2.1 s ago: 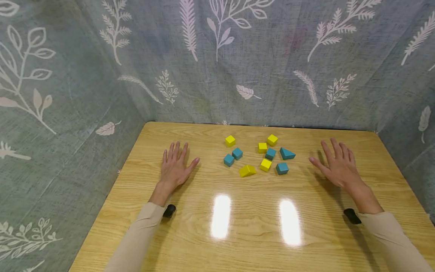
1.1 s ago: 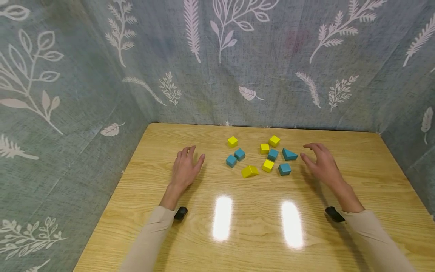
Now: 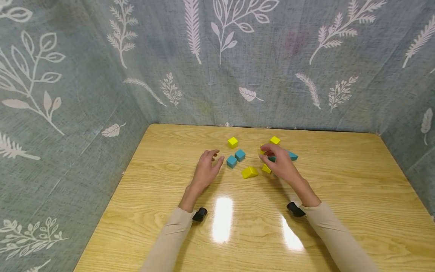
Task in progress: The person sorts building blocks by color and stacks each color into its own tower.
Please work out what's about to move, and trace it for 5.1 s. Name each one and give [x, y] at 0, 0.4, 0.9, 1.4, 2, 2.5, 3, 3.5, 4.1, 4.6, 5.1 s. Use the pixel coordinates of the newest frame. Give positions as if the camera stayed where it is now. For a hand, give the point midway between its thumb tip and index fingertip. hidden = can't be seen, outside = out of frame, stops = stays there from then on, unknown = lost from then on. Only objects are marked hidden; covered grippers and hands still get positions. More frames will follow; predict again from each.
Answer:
blue cube block: [232, 162] [232, 162] [232, 162] [231, 162] [227, 167] [221, 174] [215, 182] [212, 186] stops
left hand: [216, 155] [223, 156] [226, 158] [225, 159] [221, 166] [215, 174] [210, 184] [207, 188] stops
right hand: [256, 153] [242, 157] [231, 164] [227, 165] [223, 170] [217, 177] [212, 185] [207, 189] [207, 189] [217, 172] [228, 155]

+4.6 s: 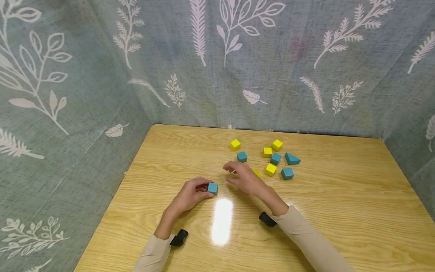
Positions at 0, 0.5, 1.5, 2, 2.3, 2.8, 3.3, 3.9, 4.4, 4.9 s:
blue cube block: [242, 157] [242, 157] [237, 163] [234, 173] [232, 180] [225, 189] stops
right hand: [220, 174] [230, 157] [231, 163] [227, 175] [226, 182] [219, 191] [216, 192] [216, 192] [219, 190] [233, 183]

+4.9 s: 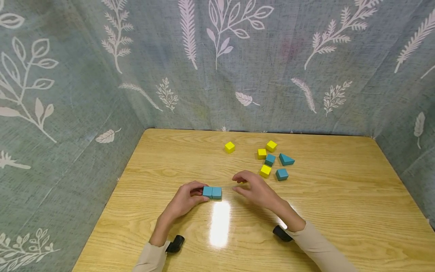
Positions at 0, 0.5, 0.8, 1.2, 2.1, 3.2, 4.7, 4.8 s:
blue cube block: [282, 175] [282, 175] [282, 175] [282, 175] [273, 179] [235, 181] [208, 189] [208, 189]
right hand: [228, 185] [247, 181] [258, 177] [270, 176] [268, 179] [231, 183] [202, 191] [202, 191]

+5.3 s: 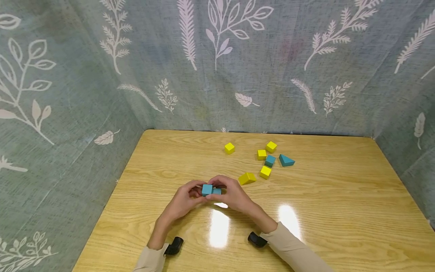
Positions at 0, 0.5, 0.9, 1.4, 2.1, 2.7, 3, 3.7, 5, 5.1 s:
blue cube block: [270, 161] [270, 161] [270, 161] [270, 161] [270, 161] [270, 160] [272, 159] [258, 165] [222, 186] [220, 187]
right hand: [201, 192] [209, 186] [228, 174] [250, 160] [263, 157] [263, 161] [265, 160] [251, 165] [215, 189] [213, 190]

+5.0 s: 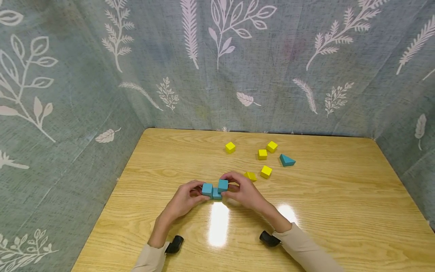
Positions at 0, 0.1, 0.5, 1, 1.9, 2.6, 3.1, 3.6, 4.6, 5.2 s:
blue triangular block: [287, 160] [287, 160] [287, 160] [287, 160] [287, 160] [287, 160] [287, 160] [288, 161] [290, 160] [279, 163]
right hand: [216, 189] [214, 190] [211, 192] [210, 192] [233, 178] [262, 167] [276, 163] [280, 164] [284, 161] [273, 164]

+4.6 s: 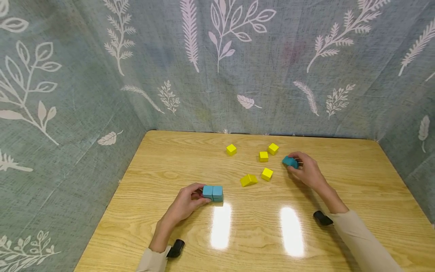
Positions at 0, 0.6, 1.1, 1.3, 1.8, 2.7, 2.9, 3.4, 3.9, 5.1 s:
blue triangular block: [291, 162] [279, 166] [265, 169] [258, 171] [241, 175] [215, 187] [214, 188] [213, 188] [213, 188] [218, 188]
left hand: [204, 196] [204, 195] [204, 196] [204, 196] [204, 196] [205, 196] [205, 196] [205, 196] [205, 195] [221, 182]
right hand: [284, 163] [274, 166] [259, 170] [252, 172] [234, 176] [208, 189] [206, 190] [205, 190] [205, 190] [231, 180]

